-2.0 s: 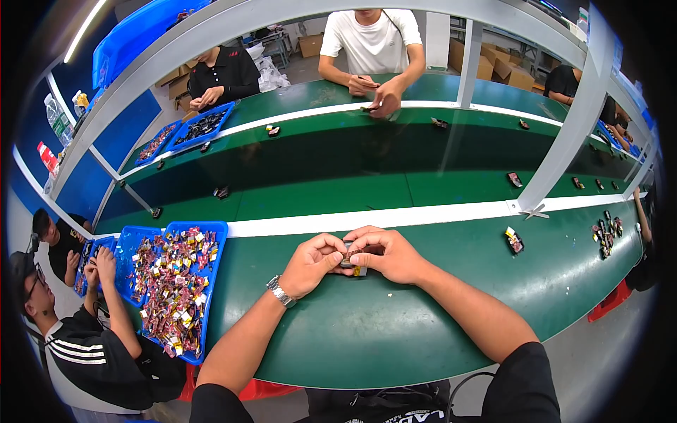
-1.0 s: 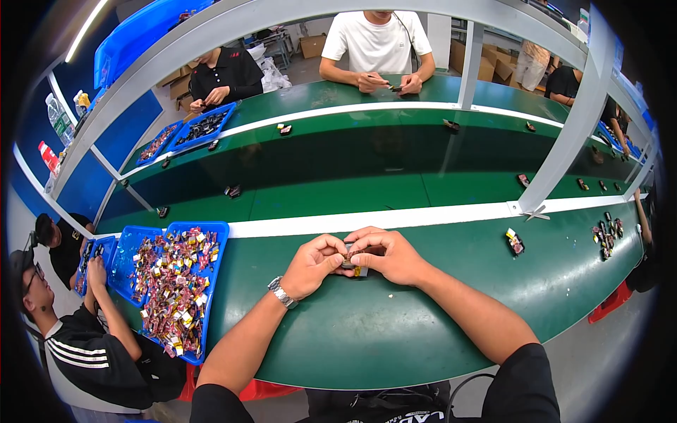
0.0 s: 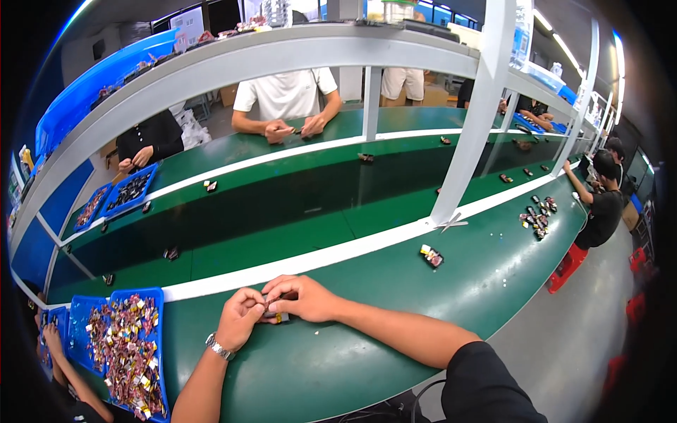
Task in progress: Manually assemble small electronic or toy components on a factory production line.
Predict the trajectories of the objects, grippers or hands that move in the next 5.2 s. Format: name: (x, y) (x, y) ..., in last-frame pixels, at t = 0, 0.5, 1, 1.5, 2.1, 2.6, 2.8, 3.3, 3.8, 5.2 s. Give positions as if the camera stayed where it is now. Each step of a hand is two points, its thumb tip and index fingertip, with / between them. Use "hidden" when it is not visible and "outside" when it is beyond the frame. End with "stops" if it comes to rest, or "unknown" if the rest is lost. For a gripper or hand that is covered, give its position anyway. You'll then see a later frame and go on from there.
small black casing with circuit board and yellow battery: (272, 312) (277, 312) (271, 308) (268, 309) (263, 305) (266, 304) (265, 302) (268, 300) (269, 300) (275, 295)
left hand: (265, 305)/(262, 302) (262, 303)/(259, 301) (270, 304)/(271, 300) (270, 306)/(271, 302) (270, 305)/(267, 299) (269, 311)/(267, 306) (267, 308)/(269, 294) (265, 303)/(270, 288) (263, 303)/(268, 289) (264, 303)/(264, 293)

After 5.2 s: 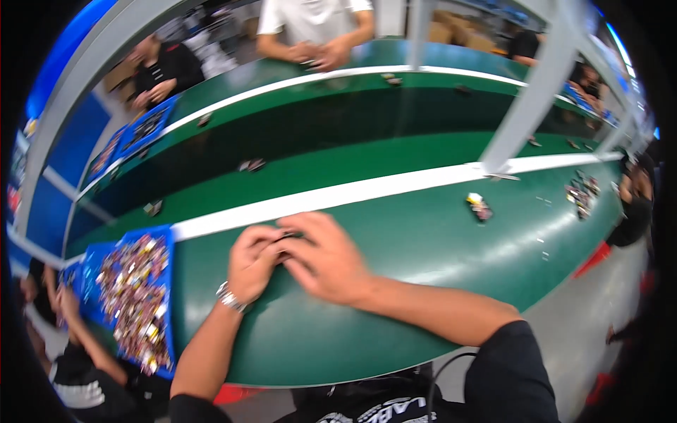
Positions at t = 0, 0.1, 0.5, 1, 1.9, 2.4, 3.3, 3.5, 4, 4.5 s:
small black casing with circuit board and yellow battery: (286, 243) (285, 246) (276, 246) (271, 247) (274, 249) (277, 246) (378, 139) stops
small black casing with circuit board and yellow battery: (253, 165) (253, 165) (253, 165) (253, 165) (253, 165) (253, 165) (289, 157) (299, 153) (290, 267) (263, 253)
left hand: (275, 247)/(276, 235) (277, 250)/(280, 238) (271, 254)/(274, 240) (273, 245)/(277, 229) (278, 244)/(282, 228) (280, 244)/(285, 228) (268, 238)/(272, 224) (267, 231)/(271, 220) (261, 231)/(285, 230) (280, 241)/(288, 226)
right hand: (293, 263)/(285, 245) (298, 259)/(290, 244) (292, 258)/(285, 249) (291, 249)/(284, 240) (298, 246)/(292, 240) (297, 248)/(293, 238) (286, 166)/(303, 146) (298, 155)/(310, 140) (295, 264)/(272, 224) (305, 255)/(295, 242)

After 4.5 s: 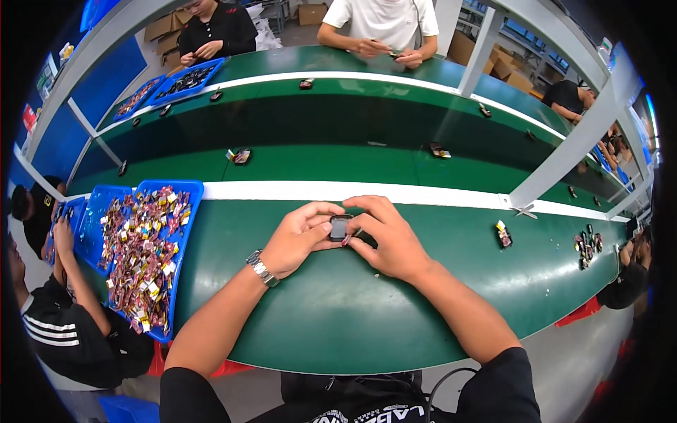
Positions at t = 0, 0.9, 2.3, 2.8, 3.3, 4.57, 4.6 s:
small black casing with circuit board and yellow battery: (341, 227) (355, 231) (398, 222) (396, 233) (376, 221) (361, 237) (362, 236)
left hand: (332, 223)/(341, 210) (332, 231)/(343, 217) (320, 228)/(323, 211) (317, 221)/(317, 205) (332, 221)/(340, 209) (338, 223)/(342, 215) (338, 223)/(341, 215)
right hand: (353, 242)/(350, 227) (349, 244)/(346, 241) (334, 241)/(329, 229) (330, 236)/(326, 232) (352, 230)/(352, 220) (347, 232)/(350, 222) (346, 233)/(348, 223)

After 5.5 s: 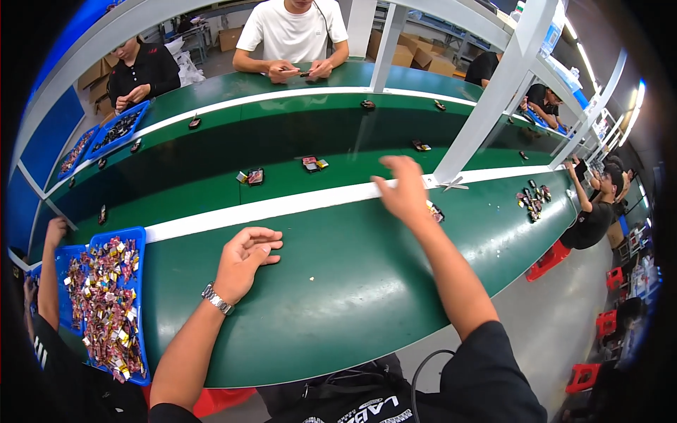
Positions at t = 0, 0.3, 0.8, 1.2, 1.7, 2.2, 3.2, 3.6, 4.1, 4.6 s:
small black casing with circuit board and yellow battery: (436, 214) (431, 210) (284, 258) (277, 249) (281, 247) (280, 251) (276, 253) (275, 253) (274, 252) (271, 249)
right hand: (376, 180)/(386, 160) (420, 217)/(435, 193) (296, 272)/(274, 244) (297, 260)/(286, 241) (294, 257)/(289, 250) (288, 259)/(287, 255) (285, 257)/(284, 251) (281, 258)/(278, 251) stops

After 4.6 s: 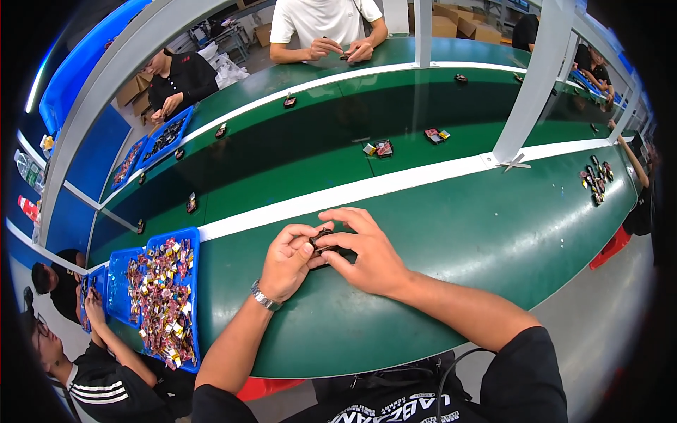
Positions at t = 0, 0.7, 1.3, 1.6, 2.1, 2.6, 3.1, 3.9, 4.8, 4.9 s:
small black casing with circuit board and yellow battery: (320, 243) (321, 241) (323, 245) (325, 244) (325, 244) (325, 244) (337, 246) (477, 183) stops
small black casing with circuit board and yellow battery: (382, 149) (382, 149) (382, 149) (382, 149) (382, 149) (382, 149) (382, 149) (382, 149) (323, 252) (314, 266)
left hand: (309, 244)/(314, 233) (313, 243)/(320, 231) (311, 248)/(318, 238) (311, 249)/(317, 237) (312, 243)/(320, 232) (315, 244)/(323, 232) (329, 250)/(329, 226) (330, 252)/(338, 240) (308, 226)/(331, 223) (324, 238)/(341, 229)
right hand: (330, 255)/(323, 245) (332, 248)/(323, 241) (332, 255)/(324, 246) (331, 255)/(323, 246) (337, 251)/(330, 245) (337, 248)/(334, 240) (344, 251)/(344, 241) (452, 138)/(467, 127) (355, 250)/(331, 207) (349, 258)/(321, 223)

